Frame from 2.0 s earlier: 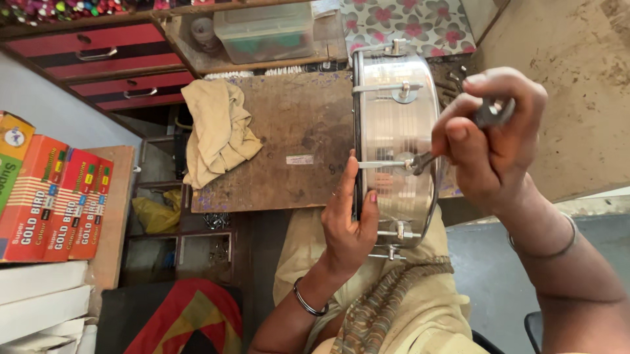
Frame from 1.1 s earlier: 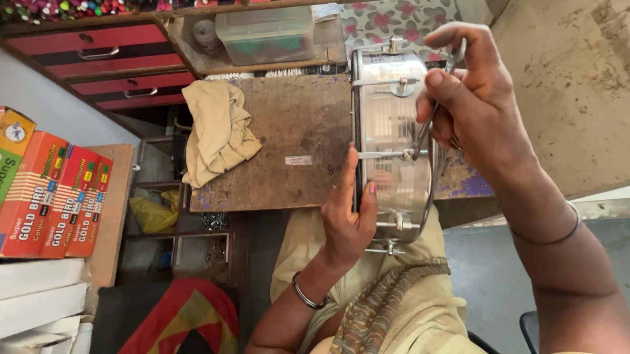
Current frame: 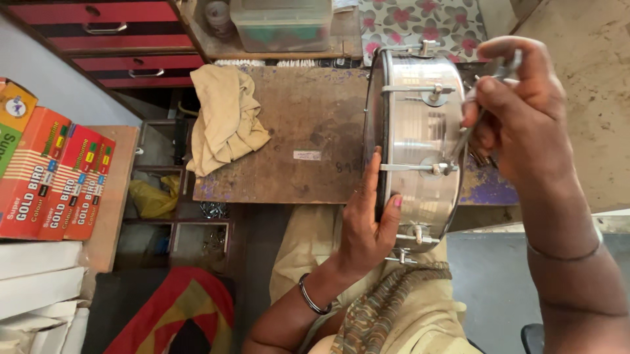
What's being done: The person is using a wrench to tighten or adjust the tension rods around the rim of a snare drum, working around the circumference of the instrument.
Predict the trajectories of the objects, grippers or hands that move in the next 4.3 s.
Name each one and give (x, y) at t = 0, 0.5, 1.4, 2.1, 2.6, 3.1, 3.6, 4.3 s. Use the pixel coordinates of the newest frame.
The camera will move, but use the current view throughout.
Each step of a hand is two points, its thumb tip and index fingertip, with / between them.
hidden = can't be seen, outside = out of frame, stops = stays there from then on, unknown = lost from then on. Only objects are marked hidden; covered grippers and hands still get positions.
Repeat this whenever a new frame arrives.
steel snare drum: (415, 150) (421, 150) (420, 151) (417, 151) (419, 152) (422, 151) (424, 152) (441, 157)
metal wrench: (482, 110) (495, 114) (501, 119) (478, 110) (460, 113) (482, 201) (491, 167) (514, 213)
left hand: (396, 198)/(372, 154) (396, 201)/(373, 158) (392, 201)/(370, 157) (390, 198)/(369, 155) (396, 177)/(369, 130) (397, 184)/(369, 141) (399, 184)/(374, 137) (414, 190)/(396, 139)
right hand: (483, 84)/(484, 56) (503, 84)/(507, 61) (501, 98)/(510, 65) (475, 87)/(477, 60) (454, 88)/(451, 60) (463, 214)/(494, 211) (494, 170)/(513, 135) (509, 224)/(542, 213)

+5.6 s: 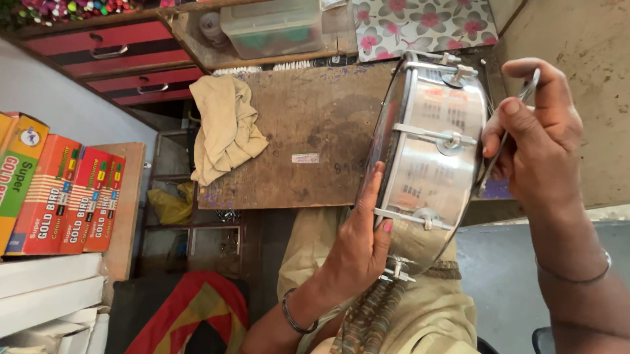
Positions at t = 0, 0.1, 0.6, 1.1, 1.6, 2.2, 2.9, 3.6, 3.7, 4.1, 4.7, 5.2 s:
steel snare drum: (428, 163) (425, 160) (421, 155) (416, 157) (411, 157) (407, 154) (409, 153) (407, 156) (406, 155) (409, 154) (408, 155) (399, 153)
metal wrench: (507, 131) (504, 134) (464, 205) (469, 226) (462, 143) (461, 230) (469, 183) (460, 213) (460, 216) (483, 196) (469, 142) (459, 221)
left hand: (388, 219)/(374, 169) (384, 213)/(368, 163) (391, 207)/(369, 156) (386, 206)/(365, 155) (386, 202)/(365, 148) (381, 193)/(358, 144) (385, 194)/(363, 144) (382, 194)/(358, 145) (382, 195)/(359, 146) (383, 202)/(364, 151) (388, 205)/(366, 155) (378, 195)/(356, 147)
right hand: (507, 95)/(507, 68) (514, 101)/(512, 75) (447, 218)/(474, 226) (471, 226)/(471, 224) (467, 114)/(476, 77) (437, 249)/(468, 248) (467, 184)/(492, 151) (446, 213)/(465, 215) (442, 210)/(467, 210) (476, 208)/(495, 173) (464, 119)/(473, 81) (453, 226)/(481, 208)

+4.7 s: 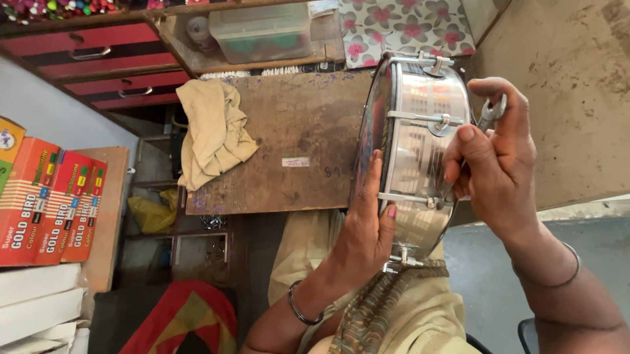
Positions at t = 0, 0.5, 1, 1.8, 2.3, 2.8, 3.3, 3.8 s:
steel snare drum: (411, 157) (403, 155) (410, 154) (400, 156) (400, 150) (401, 155) (406, 156) (409, 154)
metal wrench: (472, 146) (470, 220) (473, 177) (443, 206) (461, 174) (495, 188) (480, 187) (479, 160)
left hand: (392, 207)/(371, 157) (383, 197)/(361, 150) (387, 203)/(367, 154) (378, 187)/(355, 140) (381, 192)/(356, 144) (380, 189)/(356, 143) (391, 198)/(367, 150) (396, 206)/(375, 157)
right hand: (468, 123)/(476, 87) (462, 225)/(494, 207) (468, 175)/(499, 125) (428, 214)/(454, 227) (448, 180)/(484, 146) (481, 183)/(532, 146) (471, 196)/(518, 168) (468, 155)/(500, 101)

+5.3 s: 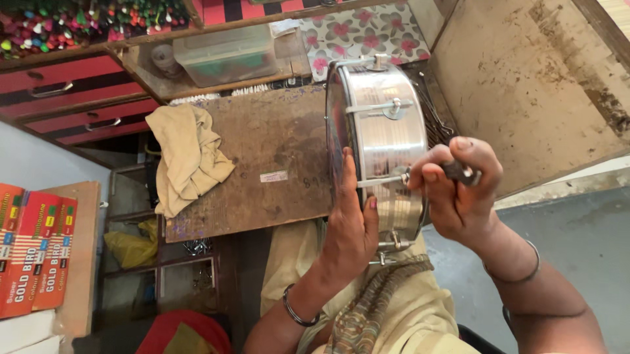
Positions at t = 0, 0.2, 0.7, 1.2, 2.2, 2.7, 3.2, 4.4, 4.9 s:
steel snare drum: (378, 159) (376, 163) (373, 175) (377, 180) (349, 183) (355, 164) (354, 159) (357, 156) (357, 155)
metal wrench: (441, 174) (435, 172) (402, 233) (501, 206) hidden hidden hidden (403, 199) (403, 132)
left hand: (371, 201)/(344, 158) (369, 198)/(340, 156) (354, 161)/(333, 117) (342, 167)/(340, 131) (310, 204)/(292, 167) (322, 204)/(297, 170) (326, 190)/(297, 158) (335, 191)/(316, 181) (339, 199)/(320, 192)
right hand: (431, 177)/(457, 151) (420, 166)/(444, 140) (390, 229)/(399, 230) (530, 193)/(535, 150) (379, 160)/(374, 158) (379, 141)/(373, 142) (387, 136)/(384, 141) (395, 212)/(420, 202) (405, 97)/(405, 78)

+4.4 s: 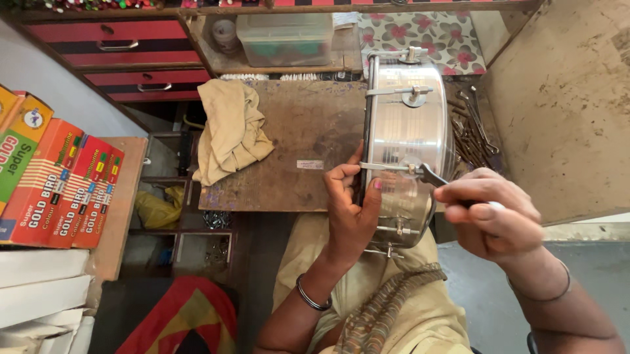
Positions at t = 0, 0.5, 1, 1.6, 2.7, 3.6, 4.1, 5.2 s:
metal wrench: (461, 195) (463, 131) (462, 137) (450, 154) (469, 172) (443, 120) (422, 183) (469, 193)
left hand: (377, 182)/(359, 170) (379, 191)/(362, 181) (379, 189)/(362, 178) (380, 190)/(362, 180) (379, 188)/(361, 172) (380, 188)/(363, 170) (379, 187)/(361, 167) (409, 165)/(397, 116)
right hand: (447, 207)/(482, 198) (473, 96)/(476, 77) (461, 115)/(476, 88) (433, 150)/(453, 140) (466, 164)/(480, 140) (444, 89)/(443, 64) (415, 177)/(422, 147) (468, 200)/(470, 201)

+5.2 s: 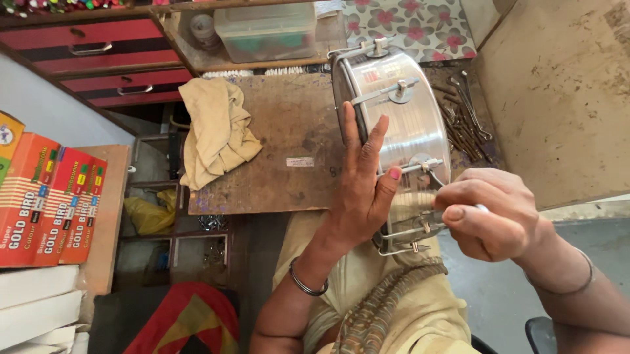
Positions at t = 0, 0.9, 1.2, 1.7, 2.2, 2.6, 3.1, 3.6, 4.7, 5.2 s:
steel snare drum: (394, 146) (406, 150) (414, 151) (412, 151) (413, 150) (421, 148) (412, 147) stops
metal wrench: (456, 195) (456, 203) (484, 147) (500, 202) (488, 136) (485, 203) (511, 202) (469, 182) (468, 141) (468, 168)
left hand: (394, 167)/(380, 117) (400, 125)/(368, 76) (397, 129)/(381, 79) (397, 131)/(384, 83) (405, 136)/(392, 84) (405, 139)/(396, 87) (393, 138)/(380, 88) (390, 137)/(373, 87) (389, 145)/(374, 95) (391, 147)/(374, 95)
right hand: (454, 201)/(456, 204) (451, 212)/(454, 216) (487, 130)/(505, 108) (503, 194)/(563, 195) (493, 115)/(502, 93) (480, 180)/(491, 177) (497, 181)/(517, 165) (460, 183)/(485, 166) (469, 122)/(477, 98) (453, 167)/(471, 146)

